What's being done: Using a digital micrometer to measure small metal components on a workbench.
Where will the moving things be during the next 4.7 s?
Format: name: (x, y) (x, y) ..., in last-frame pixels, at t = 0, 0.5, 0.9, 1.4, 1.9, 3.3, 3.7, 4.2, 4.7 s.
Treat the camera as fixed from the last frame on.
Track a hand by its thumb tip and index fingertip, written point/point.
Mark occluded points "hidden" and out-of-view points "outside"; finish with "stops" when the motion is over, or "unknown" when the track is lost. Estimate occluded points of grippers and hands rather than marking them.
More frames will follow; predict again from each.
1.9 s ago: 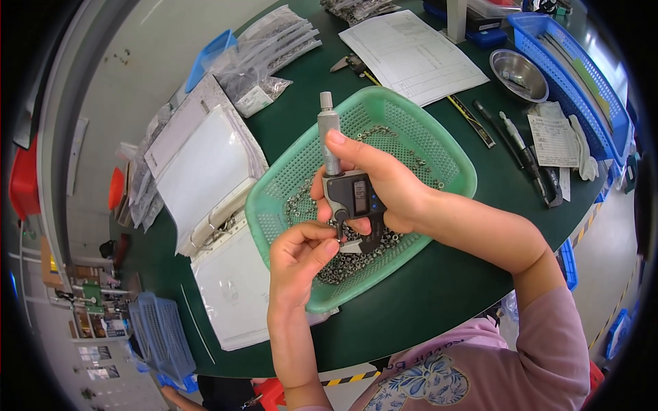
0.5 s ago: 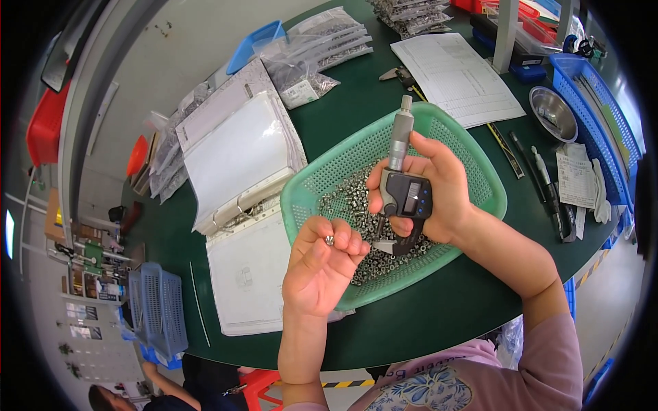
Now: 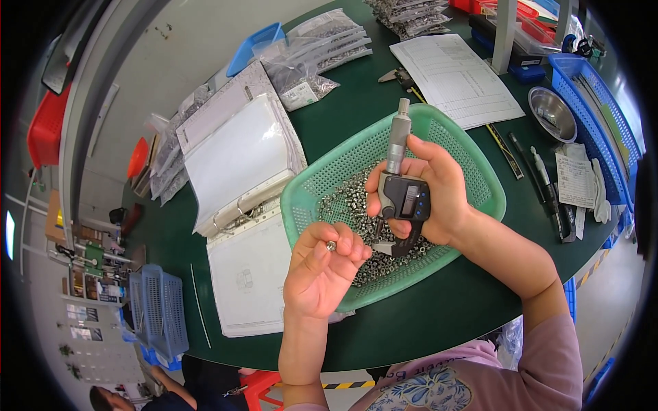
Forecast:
digital micrometer with grey body: (403, 196) (403, 196) (403, 197) (396, 197) (427, 138) hidden (478, 132) (481, 140) (481, 140)
stainless steel bowl with gauges: (552, 115) (552, 115) (552, 115) (552, 115) (552, 115) (552, 115) (552, 115) (542, 113) (538, 157)
left hand: (317, 248)/(330, 239) (320, 248)/(331, 239) (324, 258)/(330, 246) (319, 254)/(320, 239) (350, 211)/(345, 208) (397, 196)/(395, 194) (363, 218)/(360, 213) (347, 228)/(346, 222) (352, 230)/(350, 224)
right hand: (412, 136)/(373, 186) (412, 136)/(373, 187) (412, 137)/(373, 188) (402, 135)/(361, 188) (466, 100)/(432, 92) (482, 123)/(493, 116) (478, 125)/(485, 122) (559, 126)/(564, 138) (563, 166)/(561, 169)

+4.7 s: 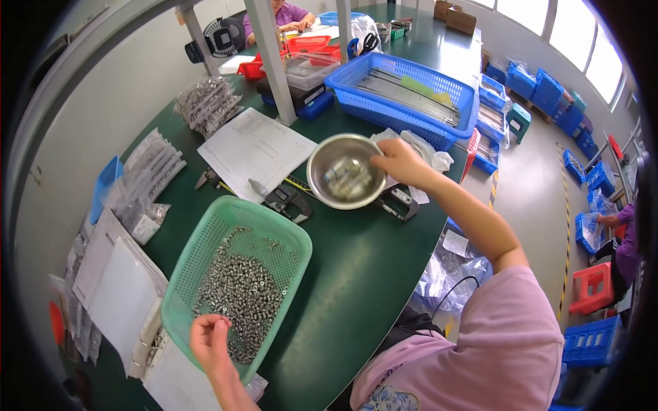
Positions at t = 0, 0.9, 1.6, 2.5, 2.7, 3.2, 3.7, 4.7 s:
stainless steel bowl with gauges: (347, 172) (345, 122) (323, 124) (324, 125) (321, 125) (322, 125) (326, 124) (247, 379)
left hand: (221, 321)/(218, 317) (233, 325)/(225, 317) (194, 318)/(215, 344) (212, 316)/(223, 341) (209, 319)/(224, 343) (213, 319)/(225, 340) (217, 308)/(228, 333) outside/(225, 388)
right hand: (376, 160)/(378, 163) (371, 122)/(371, 130) (341, 127)/(341, 133) (343, 119)/(344, 116) (370, 131)/(369, 125) (350, 128)/(356, 136) (343, 125)/(344, 132) (224, 346)/(238, 347)

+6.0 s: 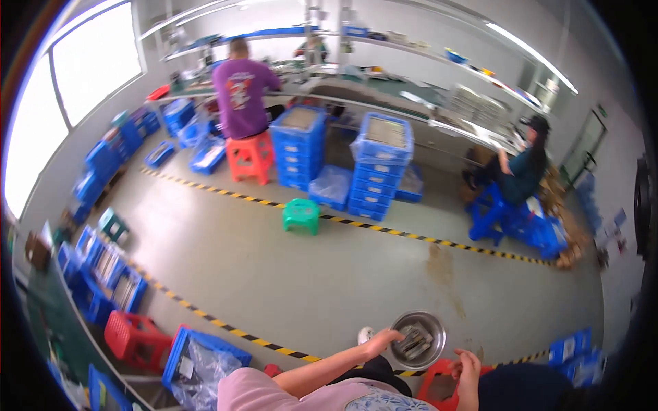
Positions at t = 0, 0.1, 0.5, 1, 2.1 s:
stainless steel bowl with gauges: (416, 340) (417, 316) (332, 255) (194, 252) (82, 291)
left hand: (401, 334)/(403, 338) (401, 312)/(403, 318) (321, 264)/(328, 264) (199, 264)/(206, 260) (110, 348)/(113, 347)
right hand: (465, 353)/(455, 352) (468, 336)/(460, 337) (392, 234)/(387, 238) (206, 236)/(208, 240) (88, 283)/(88, 285)

